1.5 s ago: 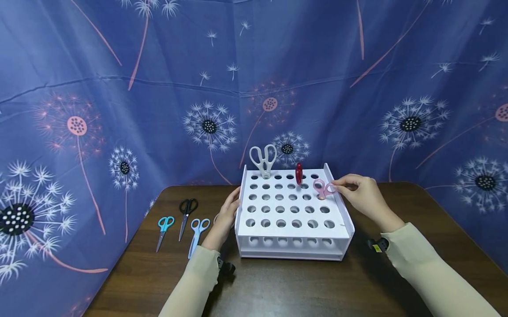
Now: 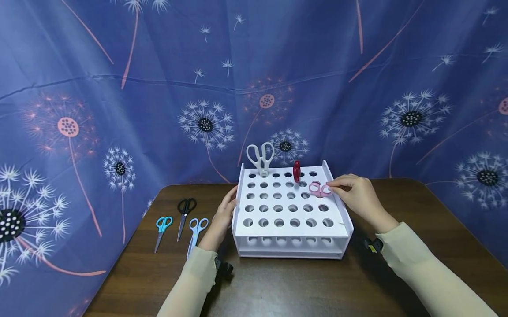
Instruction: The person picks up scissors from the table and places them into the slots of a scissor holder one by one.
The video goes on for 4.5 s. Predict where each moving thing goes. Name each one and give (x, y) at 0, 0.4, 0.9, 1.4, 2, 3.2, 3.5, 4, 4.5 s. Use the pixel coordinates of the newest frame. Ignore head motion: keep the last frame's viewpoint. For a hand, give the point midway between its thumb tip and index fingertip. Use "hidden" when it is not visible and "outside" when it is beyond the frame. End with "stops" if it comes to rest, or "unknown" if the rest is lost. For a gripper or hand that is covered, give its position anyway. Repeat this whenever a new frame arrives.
left hand: (243, 193) (242, 193) (243, 193) (243, 193) (242, 194) (242, 194) (241, 194) (225, 193) (207, 196)

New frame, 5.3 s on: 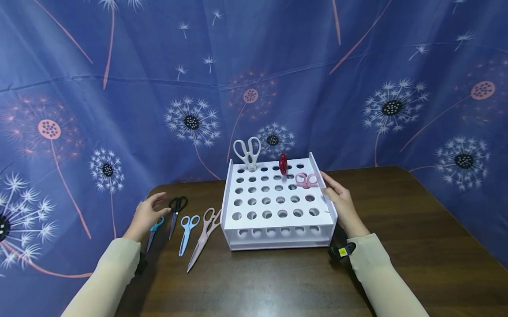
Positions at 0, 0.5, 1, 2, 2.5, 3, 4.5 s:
left hand: (170, 202) (171, 205) (166, 211) (160, 219) (161, 222) (159, 223) (142, 223)

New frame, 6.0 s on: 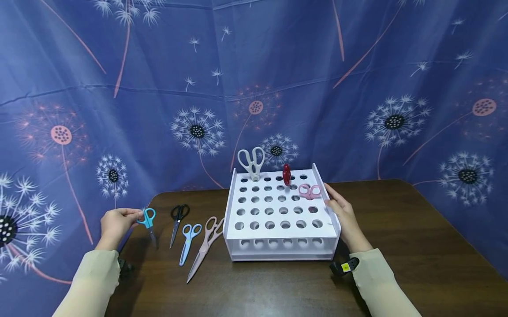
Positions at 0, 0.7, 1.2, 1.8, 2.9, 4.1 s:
small turquoise scissors: (148, 223) (148, 214) (146, 210) (147, 205) (143, 197) (149, 185)
left hand: (142, 216) (140, 205) (140, 201) (139, 196) (133, 186) (139, 174)

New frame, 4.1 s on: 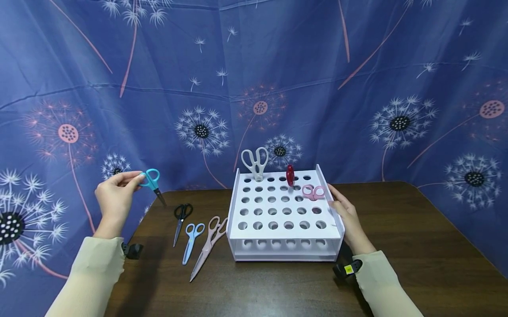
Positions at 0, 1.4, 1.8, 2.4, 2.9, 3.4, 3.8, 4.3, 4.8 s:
small turquoise scissors: (153, 184) (171, 173) (180, 169) (195, 166) (201, 166) (209, 165) (217, 166) (230, 165) (243, 169)
left hand: (143, 173) (162, 161) (172, 159) (186, 155) (193, 154) (200, 155) (209, 156) (224, 155) (239, 160)

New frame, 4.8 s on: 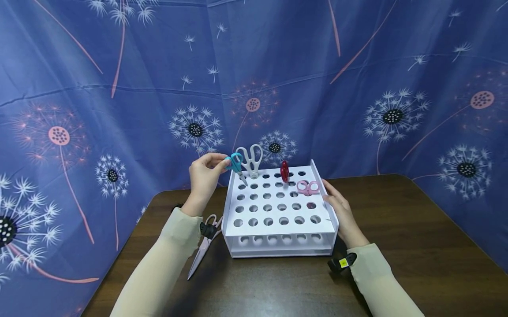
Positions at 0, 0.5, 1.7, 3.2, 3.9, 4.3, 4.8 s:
small turquoise scissors: (237, 166) (248, 169) (263, 172) (267, 186) stops
left hand: (232, 158) (244, 161) (262, 163) (268, 181) (267, 186) stops

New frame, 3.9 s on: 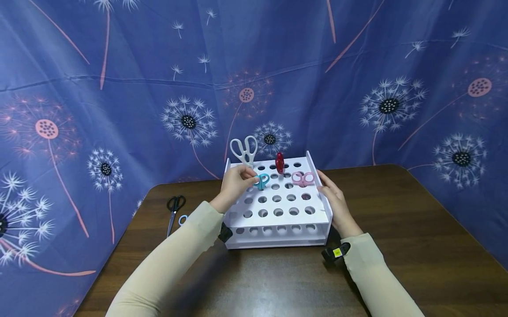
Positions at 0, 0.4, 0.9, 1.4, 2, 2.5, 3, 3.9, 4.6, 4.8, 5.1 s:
left hand: (262, 179) (262, 180) (263, 183) (264, 183) (263, 183) (260, 182) (248, 177) (227, 173) (210, 177) (203, 177) (197, 179)

